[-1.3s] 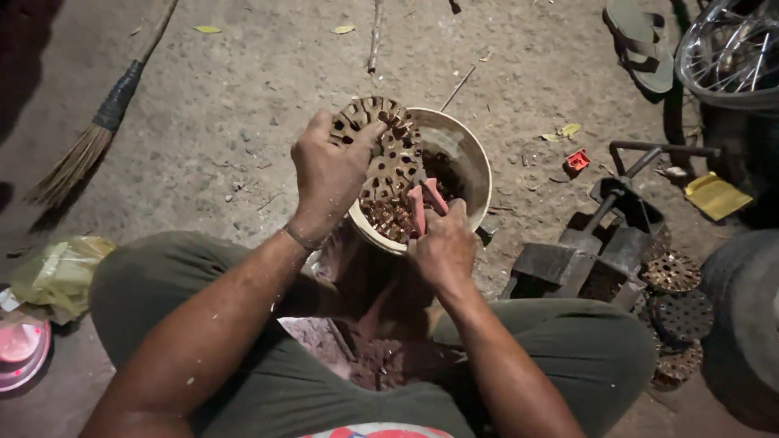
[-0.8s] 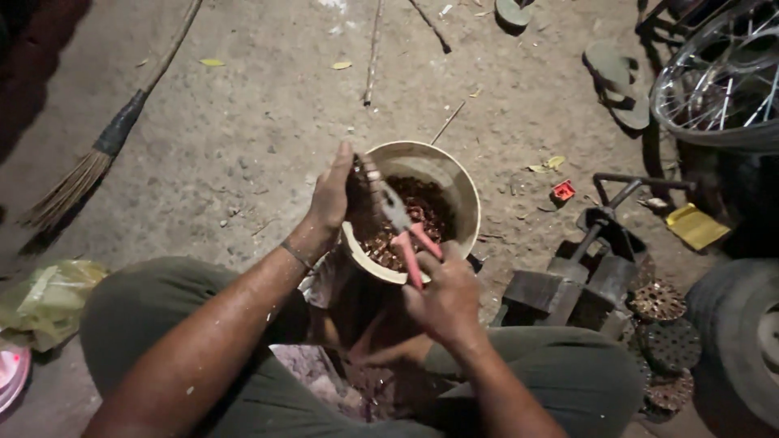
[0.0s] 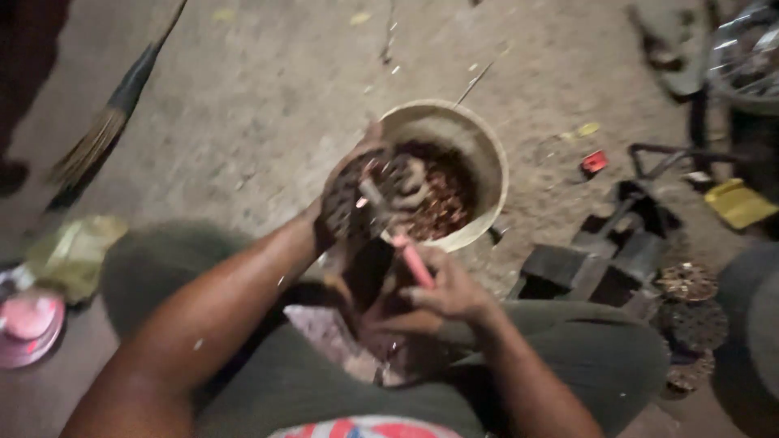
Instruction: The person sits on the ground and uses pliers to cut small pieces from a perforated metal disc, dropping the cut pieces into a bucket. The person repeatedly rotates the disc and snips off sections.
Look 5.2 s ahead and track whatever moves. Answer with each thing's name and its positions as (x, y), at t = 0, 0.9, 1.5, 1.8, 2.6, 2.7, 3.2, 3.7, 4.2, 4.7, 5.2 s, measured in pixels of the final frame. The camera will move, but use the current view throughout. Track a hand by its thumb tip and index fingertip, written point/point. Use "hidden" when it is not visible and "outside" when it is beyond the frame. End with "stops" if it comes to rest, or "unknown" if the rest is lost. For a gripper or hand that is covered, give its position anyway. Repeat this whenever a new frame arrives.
perforated metal disc: (362, 198) (368, 184) (367, 168) (351, 163) (342, 165) (355, 178) (367, 160) (372, 166) (413, 152) (402, 159) (407, 158)
pink-handled pliers: (399, 237) (404, 229) (426, 191) (397, 231) (406, 242) (402, 246) (407, 226) (410, 226) (445, 197) (445, 177) (421, 214)
left hand: (374, 123)/(398, 194) (356, 108)/(380, 148) (351, 101)/(365, 137) (305, 84)/(333, 127) (307, 84)/(333, 123) (341, 107)/(348, 137) (345, 77)/(371, 110) (367, 128)/(380, 126) (410, 128)/(424, 126) (408, 144)/(391, 132) (416, 145)/(397, 133)
right hand: (405, 297)/(392, 263) (411, 287)/(399, 242) (437, 238)/(433, 204) (410, 287)/(390, 244) (434, 300)/(394, 261) (431, 304)/(391, 269) (400, 285)/(400, 280) (401, 270)/(392, 252) (420, 230)/(419, 210) (425, 209)/(447, 183) (425, 248)/(407, 223)

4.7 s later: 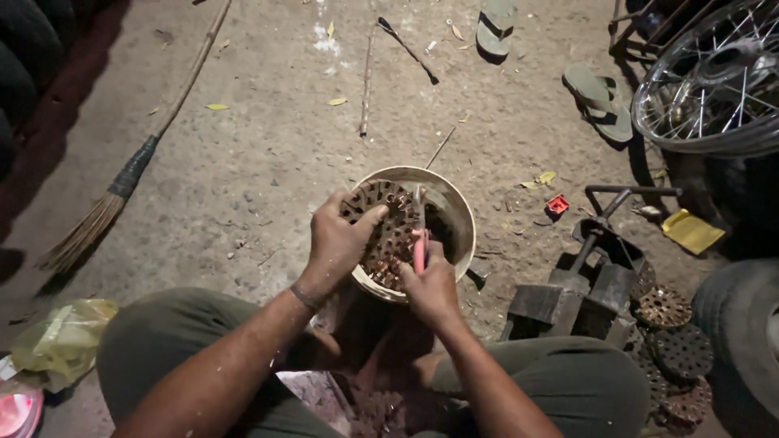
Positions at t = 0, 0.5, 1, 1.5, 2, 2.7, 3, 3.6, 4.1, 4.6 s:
perforated metal disc: (379, 223) (383, 221) (369, 213) (372, 219) (396, 243) (378, 259) (352, 255) (336, 235) (340, 239) (334, 234)
pink-handled pliers: (420, 235) (402, 270) (418, 263) (421, 259) (440, 250) (416, 260) (430, 270) (379, 282) (370, 287) (369, 273)
left hand: (383, 209)/(367, 200) (390, 209)/(372, 200) (376, 201)/(361, 190) (376, 203)/(361, 192) (396, 218)/(392, 219) (373, 208)/(378, 231) (350, 192)/(369, 230) (332, 165)/(345, 199) (350, 175)/(363, 210) (304, 179)/(329, 209)
right hand: (405, 265)/(423, 240) (408, 302)/(390, 280) (416, 289)/(400, 274) (420, 283)/(405, 270) (416, 270)/(417, 262) (403, 302)/(400, 276) (413, 307)/(421, 275) (381, 322)/(379, 296) (364, 340)/(362, 314) (359, 305)/(362, 280)

